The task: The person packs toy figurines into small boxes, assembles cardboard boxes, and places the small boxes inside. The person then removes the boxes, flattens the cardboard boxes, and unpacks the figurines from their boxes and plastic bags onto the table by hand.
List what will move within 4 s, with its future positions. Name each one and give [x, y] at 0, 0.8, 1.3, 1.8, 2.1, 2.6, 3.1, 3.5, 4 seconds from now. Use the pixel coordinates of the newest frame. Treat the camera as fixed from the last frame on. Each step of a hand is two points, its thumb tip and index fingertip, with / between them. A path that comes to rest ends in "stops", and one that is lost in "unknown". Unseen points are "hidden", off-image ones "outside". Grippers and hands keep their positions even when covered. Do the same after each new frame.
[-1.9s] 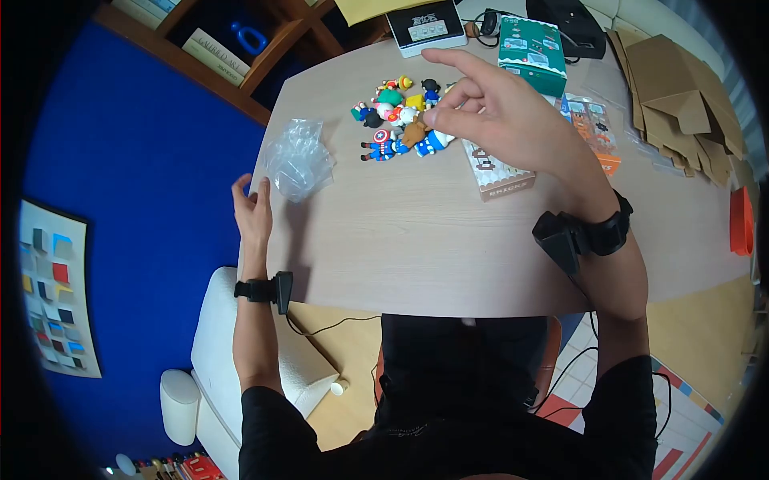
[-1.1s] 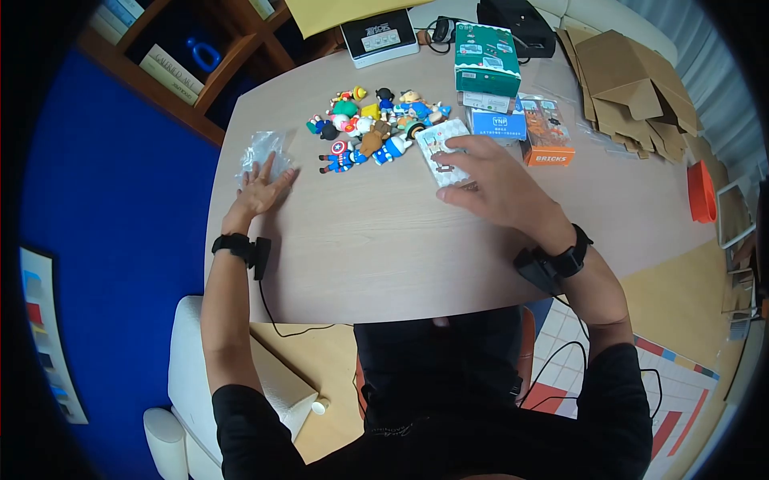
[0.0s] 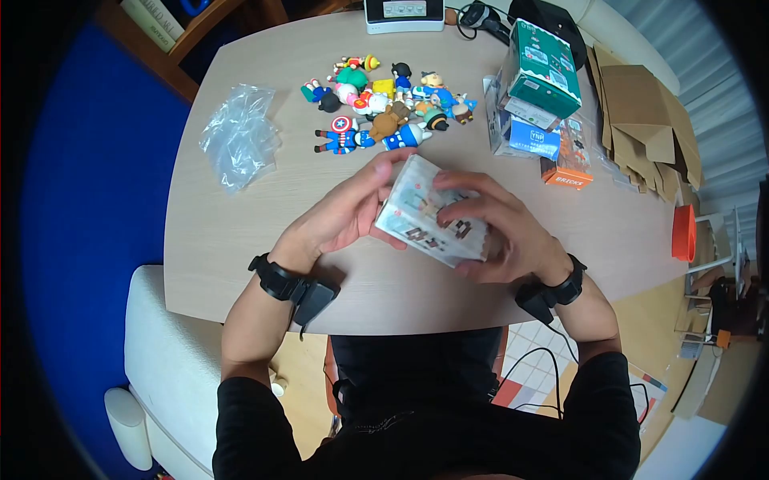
white patterned BRICKS box: [435, 214] [431, 177] [440, 183] [442, 191] [438, 200] [435, 196] [451, 171] [461, 166] [445, 206]
bag with green and pink figurines: hidden hidden hidden hidden hidden [371, 172] [343, 157] [314, 144] [331, 131]
left hand: [393, 163]/[416, 167] [373, 158]/[396, 140] [371, 172]/[390, 134] [389, 184]/[402, 172] [398, 207]/[405, 184] [395, 192]/[407, 175] [314, 126]/[333, 122] [288, 123]/[308, 115] [295, 118]/[302, 113]
right hand: [463, 254]/[450, 205] [472, 225]/[477, 164] [484, 219]/[488, 160] [482, 223]/[471, 149] [481, 227]/[472, 155] [474, 229]/[469, 158] [483, 216]/[488, 141] [485, 215]/[507, 132] [481, 241]/[473, 175]

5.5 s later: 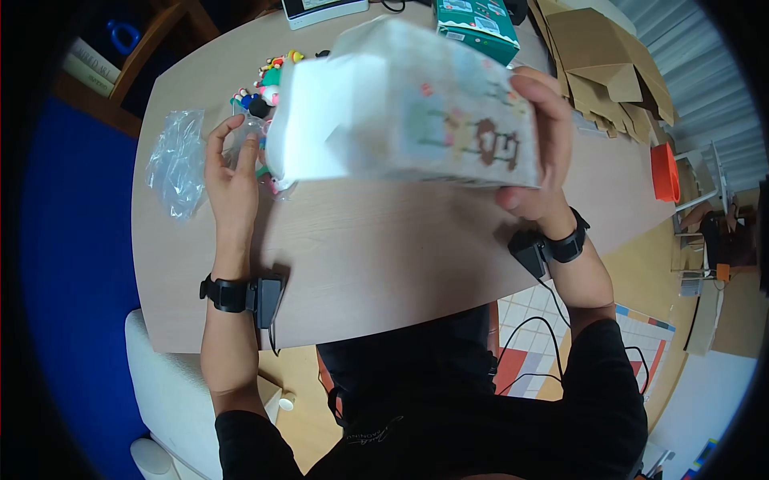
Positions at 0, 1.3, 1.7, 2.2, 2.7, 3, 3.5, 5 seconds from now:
white patterned BRICKS box: [439, 114] [560, 70] [570, 92] [498, 107] stops
orange BRICKS box: hidden [510, 158] [413, 212] [377, 193] [310, 173] [305, 168] [321, 176] [300, 172]
left hand: [255, 140]/[246, 122] [340, 201]/[346, 179] [373, 253]/[373, 168] [350, 242]/[356, 140] [282, 225]/[248, 138] [293, 215]/[250, 132] [331, 242]/[276, 114] [288, 201]/[295, 151]
right hand: [485, 206]/[512, 80] [594, 105]/[557, 96] [606, 143]/[567, 123] [507, 161]/[507, 124] [351, 163]/[337, 139] [347, 168]/[324, 143] [355, 139]/[369, 142] [362, 205]/[324, 104]

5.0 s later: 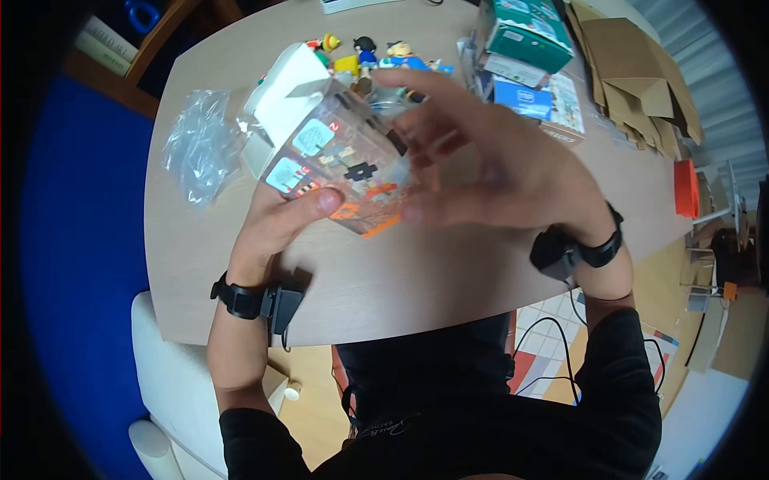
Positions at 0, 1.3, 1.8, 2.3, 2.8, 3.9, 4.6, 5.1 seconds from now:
orange BRICKS box: [340, 162] [568, 81] stops
green toy box: [529, 34] [529, 34] [511, 14] [452, 26] [357, 142] [365, 214] [375, 215] [399, 225]
bag with black, white and blue figurines: hidden hidden hidden hidden hidden [400, 217] [369, 203] [460, 170]
left hand: [333, 194]/[336, 140] [314, 175]/[352, 150] [333, 196]/[371, 182] [290, 150]/[369, 148] [286, 148]/[298, 94] [350, 219]/[349, 213] [380, 234]/[346, 180] [379, 257]/[350, 124]
right hand: [422, 206]/[386, 91] [592, 81]/[598, 71] [474, 54]/outside [498, 77]/outside [405, 198]/[369, 132] [454, 214]/[427, 235] [405, 221]/[413, 207] [465, 149]/[463, 164]

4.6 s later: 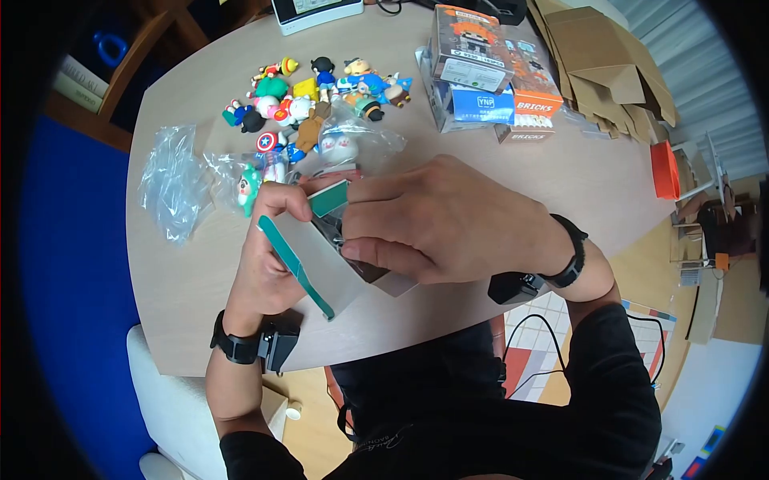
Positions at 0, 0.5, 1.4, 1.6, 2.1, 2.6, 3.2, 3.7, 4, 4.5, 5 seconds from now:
green toy box: [336, 246] [366, 251] [355, 231] [312, 187] outside [540, 64] [531, 42] stops
orange and gray BRICKS box: [470, 48] [470, 48] [470, 48] [470, 48] [470, 48] [470, 48] [470, 48] [451, 40] [347, 131] [340, 209] [353, 259]
bag with black, white and blue figurines: [336, 228] [414, 192] [284, 129] stops
left hand: [343, 264]/[304, 215] [344, 287]/[300, 161] [333, 269]/[330, 173] [288, 222]/[282, 146] [278, 210]/[287, 157] outside outside [298, 261]/[347, 242] [310, 217]/[350, 166] [336, 239]/[327, 156] [337, 270]/[362, 206]
right hand: [363, 252]/[370, 236] [399, 187]/[403, 200] [374, 141]/[346, 111] [373, 229]/[339, 141] [545, 46]/[561, 7] [525, 135]/[563, 63] [510, 80]/[525, 19] [442, 61]/[451, 12] [368, 180]/[327, 104] [355, 190]/[322, 151] [395, 194]/[352, 155]

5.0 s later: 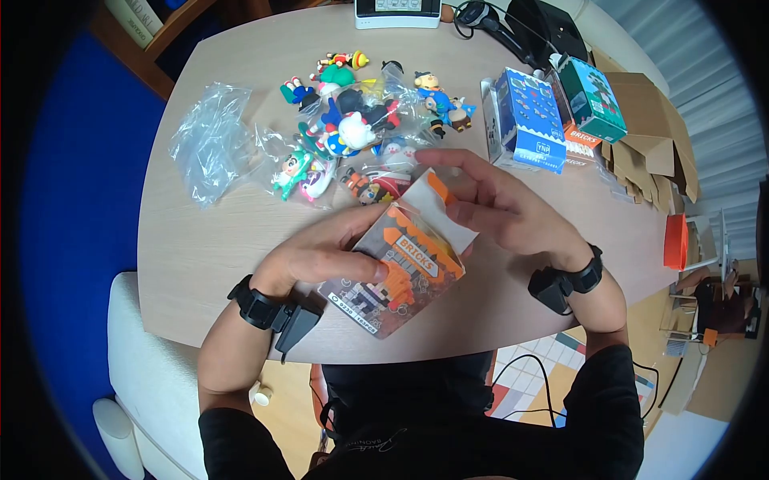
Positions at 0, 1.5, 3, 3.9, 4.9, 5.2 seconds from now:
orange and gray BRICKS box: [394, 266] [412, 276] [414, 260] [545, 76] [626, 84] [610, 84]
bag with teal and Hello Kitty figurines: hidden hidden [392, 161] [420, 184] stops
left hand: [388, 275]/[418, 219] [403, 285]/[422, 227] [396, 286]/[418, 208] [343, 199]/[373, 133] [310, 173]/[373, 155] [315, 176]/[376, 155]
right hand: [454, 215]/[421, 167] [445, 238]/[447, 235] [465, 174]/[457, 126] [583, 135]/[599, 57] [611, 87]/[638, 72] [581, 98]/[615, 75]

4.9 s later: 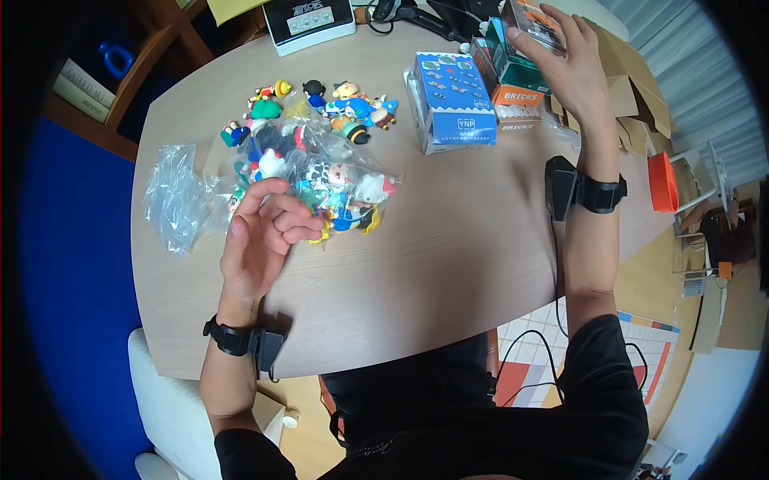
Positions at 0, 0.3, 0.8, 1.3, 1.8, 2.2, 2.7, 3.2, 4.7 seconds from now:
orange and gray BRICKS box: [533, 26] [523, 33] [526, 29] [514, 34] stops
blue YNP toy box: [455, 96] [455, 96] [455, 96] [436, 89] [398, 116] [301, 231] [288, 209] [281, 205] [232, 158]
bag with blue and red figurines: hidden hidden hidden hidden hidden hidden [362, 209] [365, 190] [342, 147]
left hand: [227, 216]/[286, 182] [231, 217]/[286, 181] [231, 215]/[287, 181] [301, 270]/[352, 255] [286, 258]/[309, 177] [229, 226]/[274, 181] [208, 213]/[261, 171] [213, 236]/[244, 180] [193, 213]/[233, 167]
right hand: [519, 35]/[554, 10] [498, 58]/[533, 22] [513, 52]/[543, 14] [422, 118]/[438, 66] [456, 109]/[413, 62] [365, 193]/[328, 164] [363, 228]/[347, 192] [353, 238]/[363, 201] [374, 174]/[375, 158]

